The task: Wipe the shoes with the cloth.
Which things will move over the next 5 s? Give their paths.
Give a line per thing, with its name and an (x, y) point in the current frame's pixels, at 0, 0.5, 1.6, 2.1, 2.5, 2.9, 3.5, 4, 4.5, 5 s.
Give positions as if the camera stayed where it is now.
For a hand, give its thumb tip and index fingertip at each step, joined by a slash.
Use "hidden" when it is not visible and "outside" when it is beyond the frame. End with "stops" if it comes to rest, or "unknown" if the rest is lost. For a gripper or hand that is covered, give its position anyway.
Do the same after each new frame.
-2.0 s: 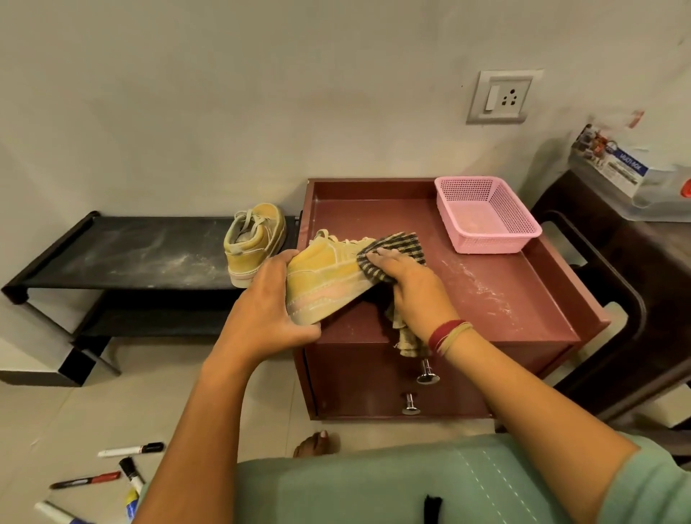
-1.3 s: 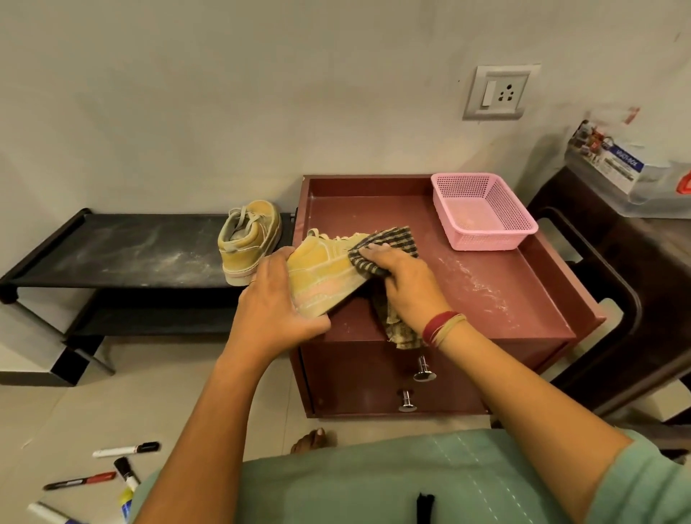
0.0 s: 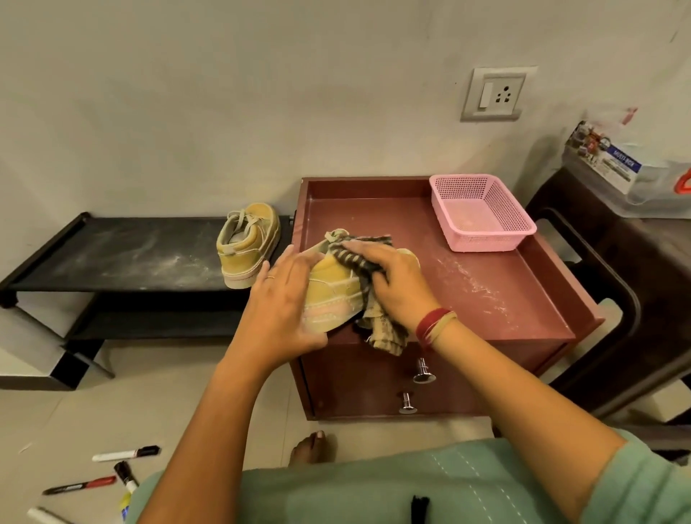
yellow sneaker: (337, 284) (336, 286) (346, 275) (341, 268) (346, 269) (338, 267) (339, 275) (351, 277) (340, 282) (349, 279)
checkered cloth: (370, 283) (365, 272) (404, 273) (394, 267) (406, 287) (391, 271) (391, 272) (393, 293) (377, 292) (391, 295)
left hand: (326, 332)/(322, 257) (324, 332)/(324, 257) (334, 325)/(318, 237) (340, 313)/(310, 237) (341, 313)/(311, 239) (338, 311)/(306, 237) (336, 319)/(318, 244) (339, 324)/(330, 250) (332, 326)/(325, 252) (327, 328)/(331, 257)
right hand: (379, 275)/(346, 243) (376, 282)/(339, 253) (415, 270)/(390, 245) (410, 284)/(375, 256) (425, 278)/(398, 250) (404, 291)/(368, 266) (401, 281)/(367, 254) (410, 269)/(386, 240) (379, 278)/(345, 246) (402, 267)/(374, 247)

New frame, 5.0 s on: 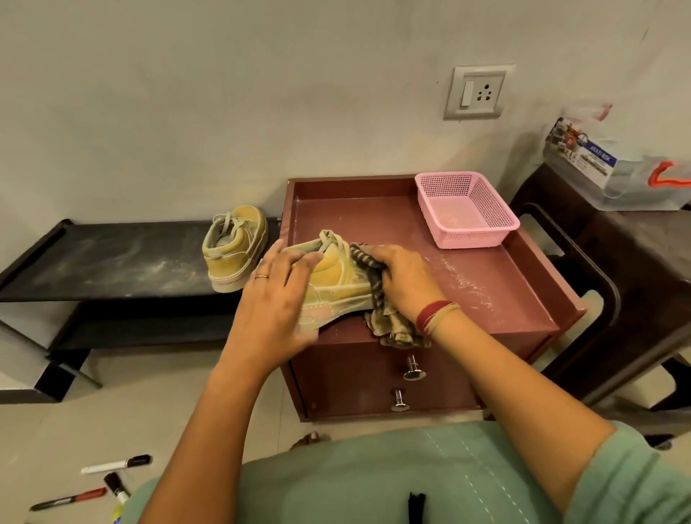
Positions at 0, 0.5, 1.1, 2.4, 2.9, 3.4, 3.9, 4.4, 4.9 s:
yellow sneaker: (336, 280) (331, 279) (332, 275) (327, 278) (330, 277) (328, 278) (320, 279) stops
checkered cloth: (378, 294) (365, 283) (389, 280) (416, 294) (417, 294) (407, 310) (393, 301) stops
left hand: (315, 329)/(316, 258) (319, 327)/(322, 257) (316, 327)/(305, 244) (316, 269)/(305, 255) (322, 266)/(312, 255) (317, 261)/(306, 254) (297, 256)/(272, 230) (296, 256)/(271, 235) (310, 275)/(266, 243)
right hand: (389, 266)/(360, 246) (368, 251)/(341, 224) (398, 276)/(367, 251) (403, 305)/(377, 274) (412, 304)/(386, 275) (406, 287)/(395, 261) (402, 286)/(376, 262) (397, 287)/(366, 268) (394, 285)/(366, 265)

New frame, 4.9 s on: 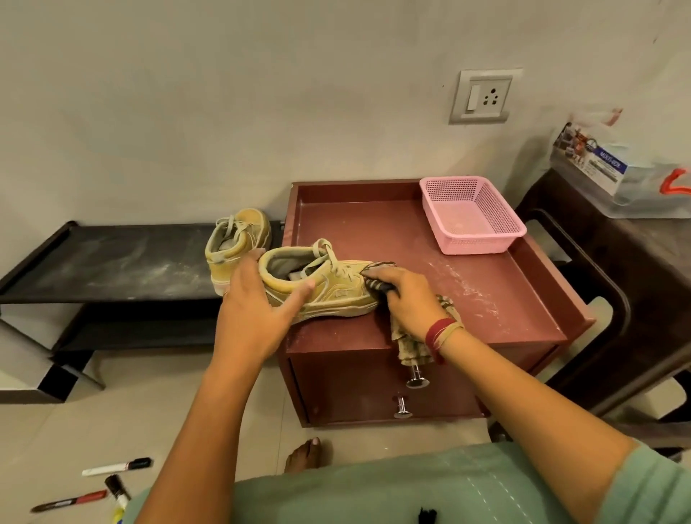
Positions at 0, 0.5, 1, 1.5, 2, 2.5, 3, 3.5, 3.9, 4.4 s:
yellow sneaker: (321, 284) (327, 285) (326, 277) (324, 276) (324, 276) (320, 278) (312, 280) (342, 257) (360, 254) (344, 255)
checkered cloth: (394, 308) (394, 306) (393, 296) (403, 311) (388, 316) (387, 313) (389, 289) (388, 275) (415, 289) (401, 290)
left hand: (313, 281)/(269, 249) (309, 313)/(291, 264) (301, 315)/(297, 263) (291, 266)/(304, 258) (282, 267)/(299, 255) (298, 294)/(285, 260) (304, 307)/(269, 256) (380, 278)/(326, 211) (386, 284)/(340, 209) (375, 286)/(323, 215)
right hand: (398, 292)/(370, 271) (404, 286)/(376, 264) (394, 298)/(362, 275) (404, 291)/(386, 266) (387, 292)/(366, 266) (397, 286)/(374, 262) (394, 256)/(373, 226) (402, 264)/(351, 231) (426, 258)/(380, 221) (411, 267)/(361, 232)

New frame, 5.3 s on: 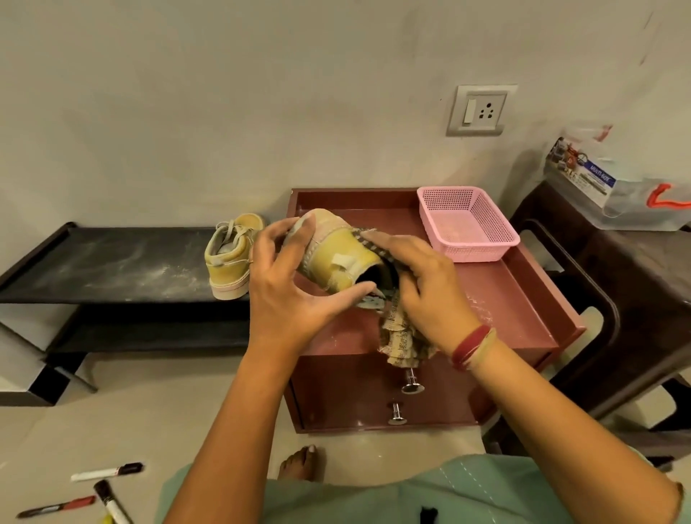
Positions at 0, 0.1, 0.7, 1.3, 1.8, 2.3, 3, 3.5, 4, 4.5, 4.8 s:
yellow sneaker: (339, 257) (323, 256) (300, 268) (305, 274) (310, 284) (314, 278) (315, 288) (312, 297) (313, 289) (318, 283) (320, 283)
checkered cloth: (394, 298) (369, 275) (347, 281) (346, 296) (356, 304) (328, 288) (357, 295) (348, 298) (347, 295) (354, 301) (362, 312)
left hand: (368, 280)/(314, 219) (354, 279)/(303, 221) (326, 280)/(274, 243) (309, 288)/(261, 243) (319, 302)/(263, 243) (315, 305)/(271, 243) (326, 311)/(284, 253) (327, 328)/(297, 266) (327, 312)/(300, 264) (321, 294)/(294, 254) (322, 297)/(294, 257)
right hand: (408, 270)/(364, 231) (395, 287)/(345, 254) (372, 298)/(328, 260) (364, 305)/(321, 271) (369, 296)/(332, 265) (340, 312)/(293, 296) (365, 286)/(332, 257) (352, 296)/(317, 267) (355, 315)/(316, 283) (367, 315)/(330, 284) (372, 314)/(336, 284)

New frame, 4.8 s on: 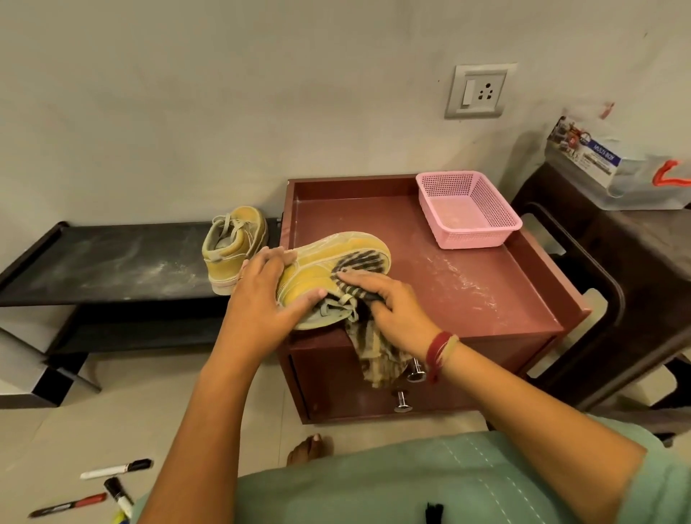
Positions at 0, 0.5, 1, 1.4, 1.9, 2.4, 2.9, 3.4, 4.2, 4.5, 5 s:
yellow sneaker: (322, 274) (325, 277) (311, 278) (307, 283) (303, 277) (315, 276) (310, 272) (310, 273) (321, 267) stops
checkered cloth: (366, 303) (368, 310) (351, 293) (348, 296) (334, 289) (366, 303) (352, 294) (356, 299) (364, 301) (367, 296) (374, 291)
left hand: (325, 289)/(294, 249) (326, 292)/(297, 252) (324, 308)/(299, 250) (314, 324)/(288, 249) (309, 322)/(283, 250) (309, 303)/(272, 243) (298, 283)/(270, 241) (296, 279)/(268, 241) (294, 268)/(293, 246) stops
right hand: (376, 304)/(339, 275) (381, 290)/(353, 257) (354, 292)/(321, 256) (333, 281)/(310, 257) (314, 290)/(295, 274) (350, 261)/(343, 239) (336, 288)/(323, 257) (343, 293)/(329, 262) (355, 275)/(351, 248) (360, 271)/(349, 243) (360, 274)/(346, 244)

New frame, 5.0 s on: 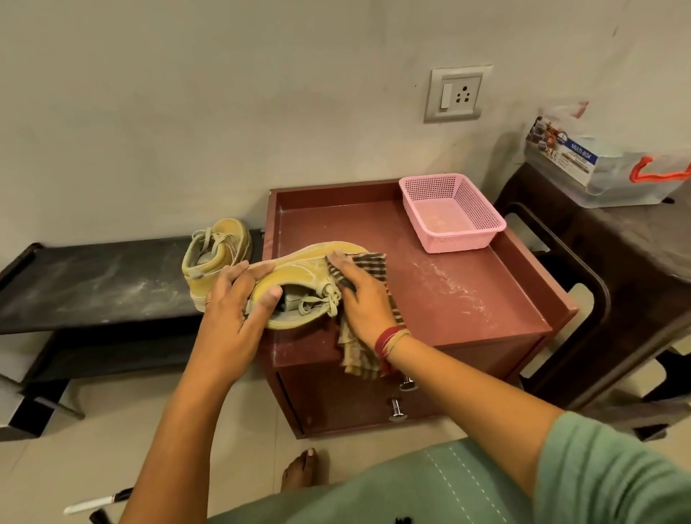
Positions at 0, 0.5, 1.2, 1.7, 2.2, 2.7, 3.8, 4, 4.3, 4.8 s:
yellow sneaker: (301, 281) (307, 282) (304, 280) (300, 281) (297, 281) (294, 267) (303, 270) (282, 275) (253, 288) (234, 301)
checkered cloth: (361, 301) (378, 274) (371, 289) (376, 285) (373, 293) (391, 225) (343, 254) (321, 261) (292, 269) (266, 278)
left hand: (274, 287)/(277, 262) (276, 287)/(276, 261) (279, 289)/(276, 259) (282, 297)/(248, 247) (283, 298)/(243, 261) (318, 290)/(240, 211) (351, 298)/(275, 217) (323, 307)/(244, 229) (288, 319)/(215, 250) (265, 332)/(195, 271)
right hand: (345, 285)/(329, 254) (375, 232)/(370, 212) (365, 278)/(351, 251) (365, 255)/(364, 228) (368, 271)/(364, 256) (394, 191)/(379, 184) (328, 249)/(313, 217) (307, 260)/(292, 226) (278, 265)/(264, 239) (255, 281)/(239, 255)

